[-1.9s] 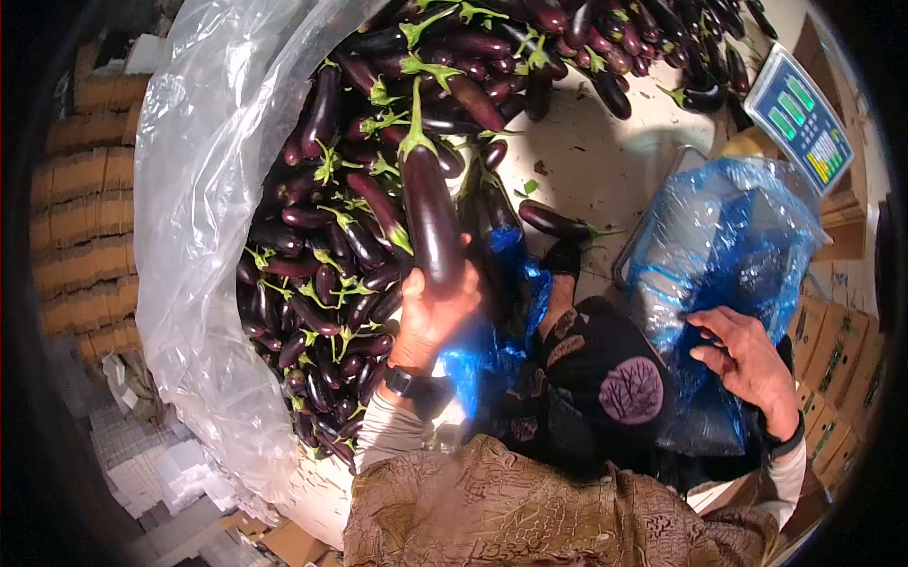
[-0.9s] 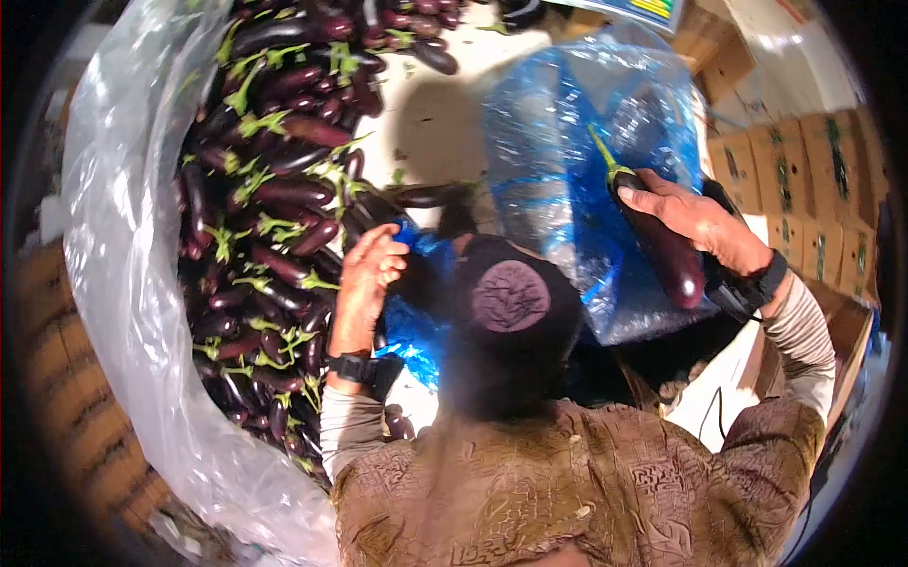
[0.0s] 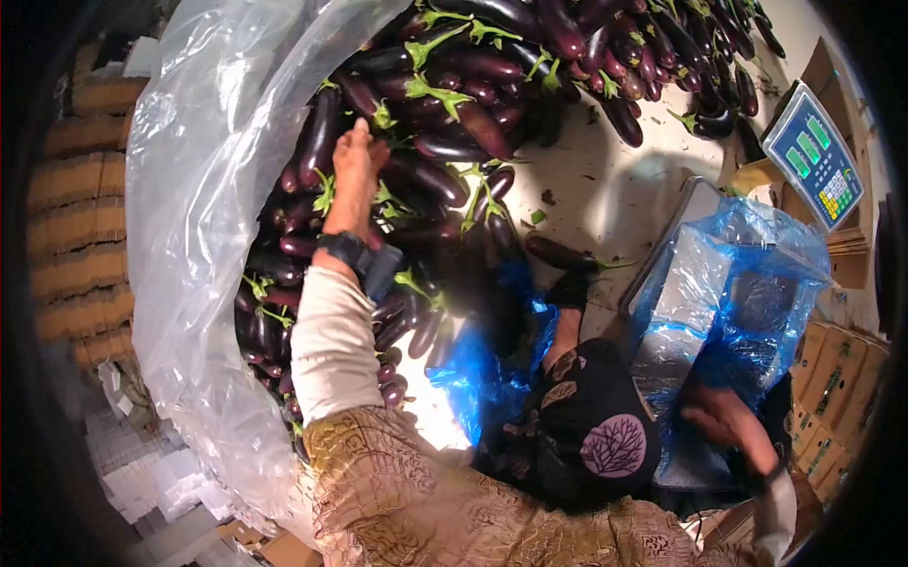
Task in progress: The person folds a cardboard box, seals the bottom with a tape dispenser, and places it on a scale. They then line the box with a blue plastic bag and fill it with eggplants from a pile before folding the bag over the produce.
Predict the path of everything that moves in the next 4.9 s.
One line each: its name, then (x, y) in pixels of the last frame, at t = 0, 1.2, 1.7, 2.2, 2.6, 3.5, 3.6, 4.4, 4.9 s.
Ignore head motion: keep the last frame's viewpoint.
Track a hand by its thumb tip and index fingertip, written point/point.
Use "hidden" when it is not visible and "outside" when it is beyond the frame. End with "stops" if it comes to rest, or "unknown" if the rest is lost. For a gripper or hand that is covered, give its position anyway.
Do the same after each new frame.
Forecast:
purple eggplant: (363, 99) (655, 241) (809, 349) (736, 320) hidden hidden hidden hidden hidden
purple eggplant: hidden (379, 124) (379, 124) (379, 124) (379, 124) (383, 114) (387, 120) (783, 346) (750, 373)
left hand: (360, 122)/(366, 130) (591, 338)/(600, 261) (653, 321)/(662, 292) (562, 308)/(568, 297) (518, 294)/(521, 282) (407, 114)/(360, 122) (420, 118)/(380, 119) (753, 327)/(803, 303) (698, 311)/(711, 300)
right hand: (690, 411)/(687, 392) (690, 373)/(714, 282) (808, 363)/(800, 305) (708, 339)/(728, 308) (717, 320)/(739, 292) (707, 412)/(712, 377) (702, 405)/(708, 371) (801, 400)/(784, 328) (765, 386)/(754, 366)

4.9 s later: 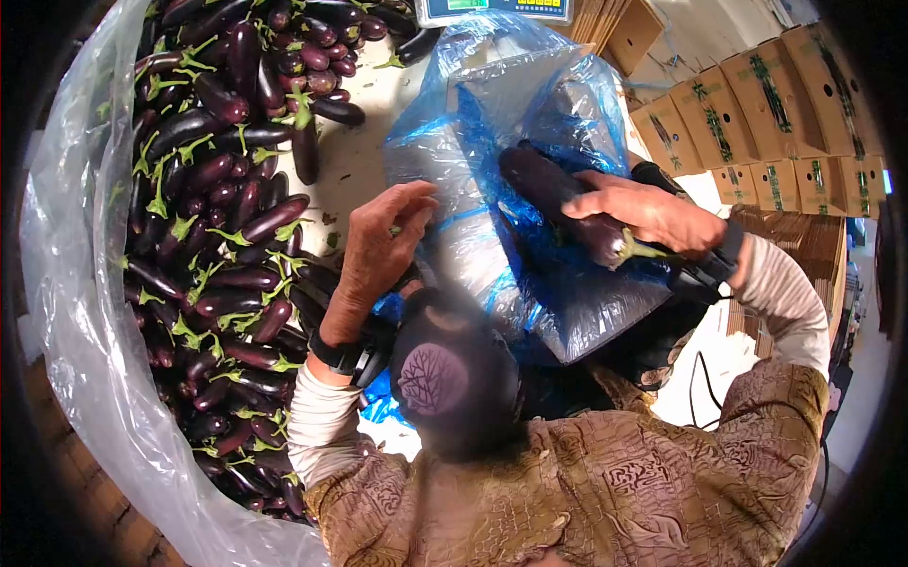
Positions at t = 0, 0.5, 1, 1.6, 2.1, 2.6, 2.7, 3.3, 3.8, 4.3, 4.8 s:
purple eggplant: (562, 201) (535, 173) (535, 163) (543, 164) (510, 149) hidden hidden hidden hidden hidden hidden
purple eggplant: (305, 146) (305, 146) (305, 146) (305, 146) (358, 103) (314, 114) (403, 131) (596, 198) (640, 212) (616, 236) (547, 244)
left hand: (425, 210)/(431, 190) (398, 220)/(397, 198) (405, 261)/(401, 244) (376, 206)/(372, 185) (411, 131)/(391, 109) (310, 178)/(345, 122) (348, 162)/(407, 114) (420, 206)/(440, 184) (416, 235)/(431, 210) (528, 301)/(518, 210) (417, 213)/(406, 192)
right hand: (575, 201)/(567, 192) (524, 232)/(531, 183) (515, 188)/(529, 160) (528, 193)/(531, 153) (534, 225)/(522, 197) (508, 182)/(480, 143) (492, 146)/(454, 114) (625, 116)/(579, 115) (655, 111)/(617, 114) (637, 110)/(584, 114) (588, 95)/(531, 103)

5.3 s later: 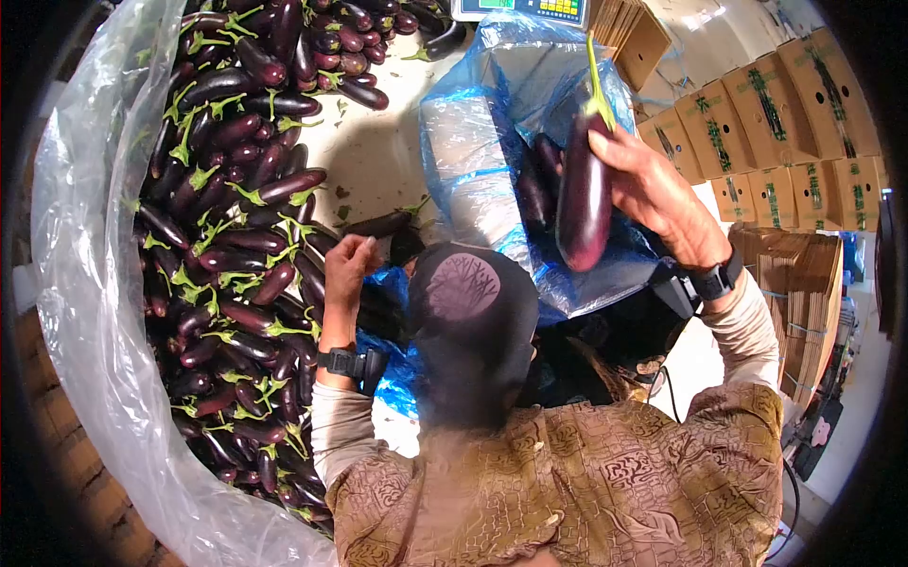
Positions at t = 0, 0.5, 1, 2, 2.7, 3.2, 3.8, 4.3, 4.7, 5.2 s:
purple eggplant: (586, 187) (543, 210) hidden hidden hidden hidden hidden hidden hidden hidden
purple eggplant: hidden hidden hidden (244, 236) (241, 246) (195, 235) (290, 165) (626, 164) (633, 167) (579, 151)
left hand: (372, 240)/(373, 249) (396, 282)/(400, 284) (345, 274)/(322, 260) (284, 243)/(284, 239) (274, 252)/(277, 240) (183, 256)/(162, 229) (153, 161)/(191, 135) (525, 133)/(509, 121) (645, 149)/(615, 147) (593, 131)/(593, 152)
right hand: (597, 134)/(571, 127) (509, 180)/(532, 165) (512, 211)/(508, 184) (552, 224)/(534, 202) (553, 227)/(533, 200) (512, 207)/(492, 180) (455, 186)/(435, 82) (685, 182)/(634, 186) (676, 222)/(633, 185) (668, 215)/(666, 167)

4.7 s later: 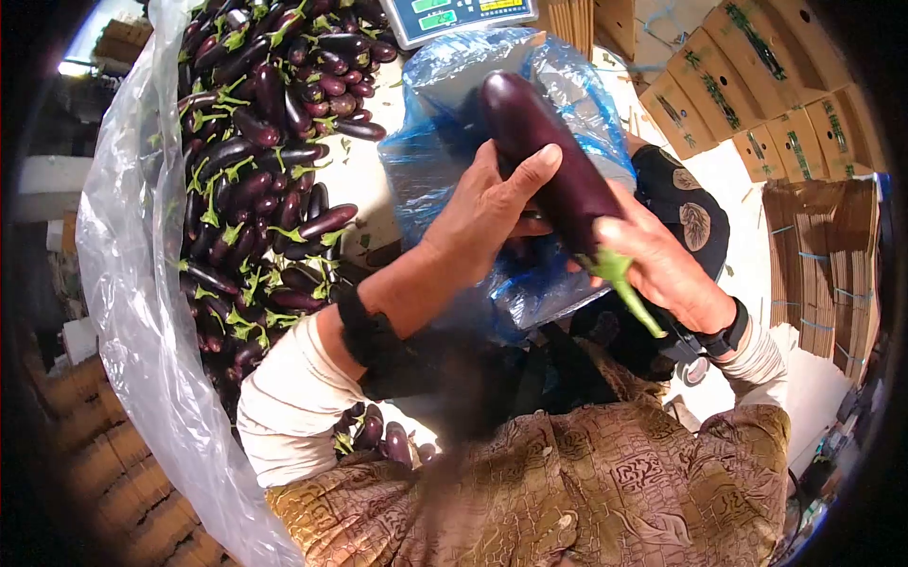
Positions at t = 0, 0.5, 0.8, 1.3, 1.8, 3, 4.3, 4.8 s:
purple eggplant: (553, 170) (495, 168) (531, 192) (556, 174) (550, 166) stops
left hand: (551, 150)/(544, 149) (484, 150)/(514, 163) (527, 159)/(545, 179) (579, 204)/(525, 158) (566, 187)/(542, 166) (362, 283)/(338, 282) (337, 270)/(328, 262) (277, 233)/(269, 225)
right hand: (603, 224)/(572, 184) (607, 213)/(600, 158) (598, 242)/(595, 201) (613, 303)/(598, 292) (606, 317)/(590, 286) (544, 262)/(527, 244) (523, 252)/(503, 235) (547, 276)/(542, 253)

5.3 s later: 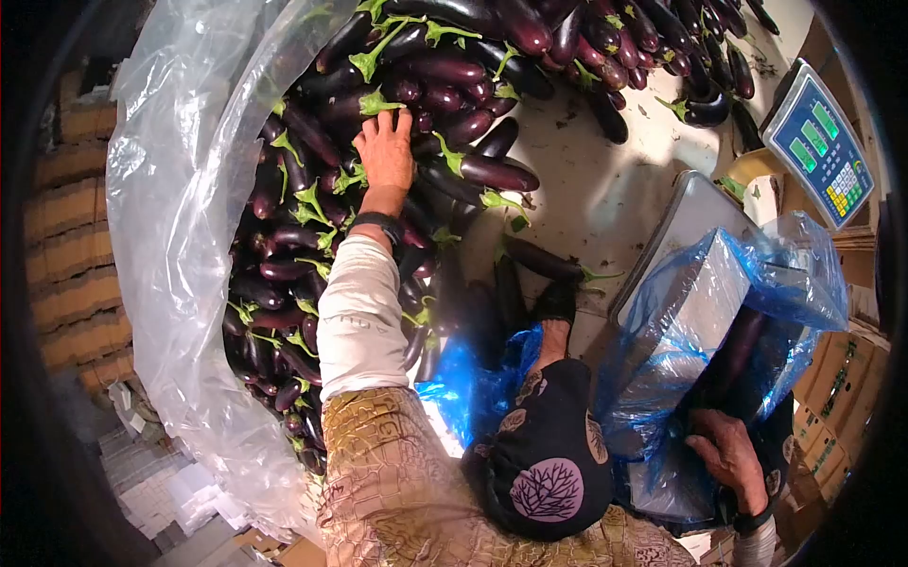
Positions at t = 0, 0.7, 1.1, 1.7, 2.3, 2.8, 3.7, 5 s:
purple eggplant: hidden (377, 148) (358, 209) (774, 400) (742, 344) (743, 337) (738, 351) hidden
purple eggplant: hidden hidden hidden hidden hidden hidden (366, 132) (808, 377)
left hand: (397, 140)/(403, 112) (387, 148)/(387, 128) (277, 248)/(277, 205) (819, 410)/(826, 350) (594, 300)/(593, 279) (520, 271)/(523, 255) (385, 126)/(392, 139) (712, 537)/(739, 442)
right hand: (692, 444)/(698, 419) (693, 449)/(697, 425) (691, 441)/(698, 414) (773, 472)/(797, 401) (704, 368)/(744, 327) (704, 378)/(738, 332) (692, 445)/(701, 412) (843, 424)/(826, 350)

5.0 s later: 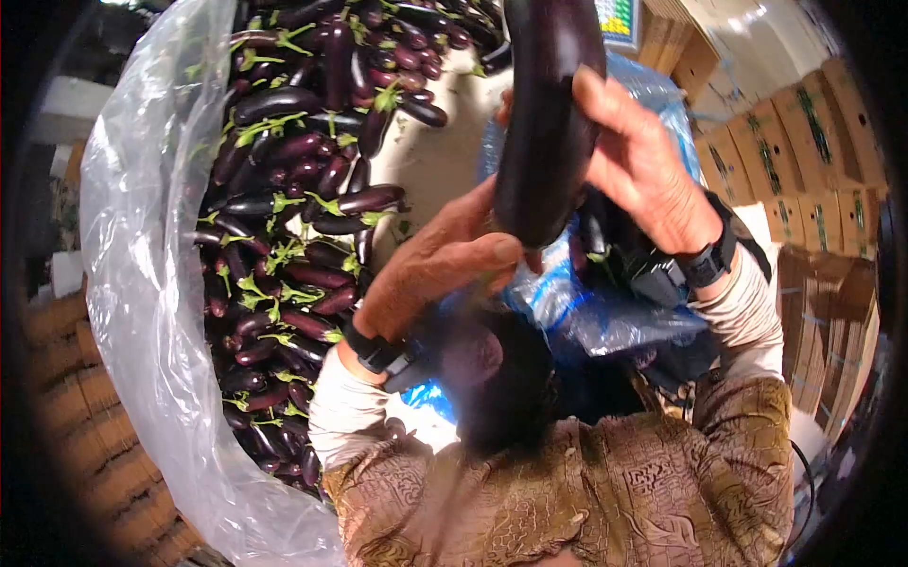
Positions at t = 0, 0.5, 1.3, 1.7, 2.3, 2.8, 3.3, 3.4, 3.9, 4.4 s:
purple eggplant: (548, 113) (667, 224) (591, 205) (583, 215) (588, 220) (578, 208) stops
purple eggplant: hidden hidden hidden hidden hidden (263, 178) (287, 152) (295, 158) (365, 188) (694, 210)
left hand: (528, 244)/(546, 199) (452, 231)/(460, 212) (458, 267)/(461, 258) (467, 271)/(470, 261) (428, 241)/(431, 233) (307, 176)/(295, 173) (309, 141)/(282, 174) (297, 151)/(301, 159) (353, 274)/(388, 233) (529, 157)/(531, 71)
right hand: (575, 86)/(527, 86) (657, 194)/(647, 198) (619, 264)/(603, 254) (614, 285)/(613, 263) (612, 284)/(606, 255) (620, 297)/(612, 275) (628, 285)/(626, 267) (628, 279)/(627, 263) (552, 256)/(538, 233) (711, 207)/(654, 189)

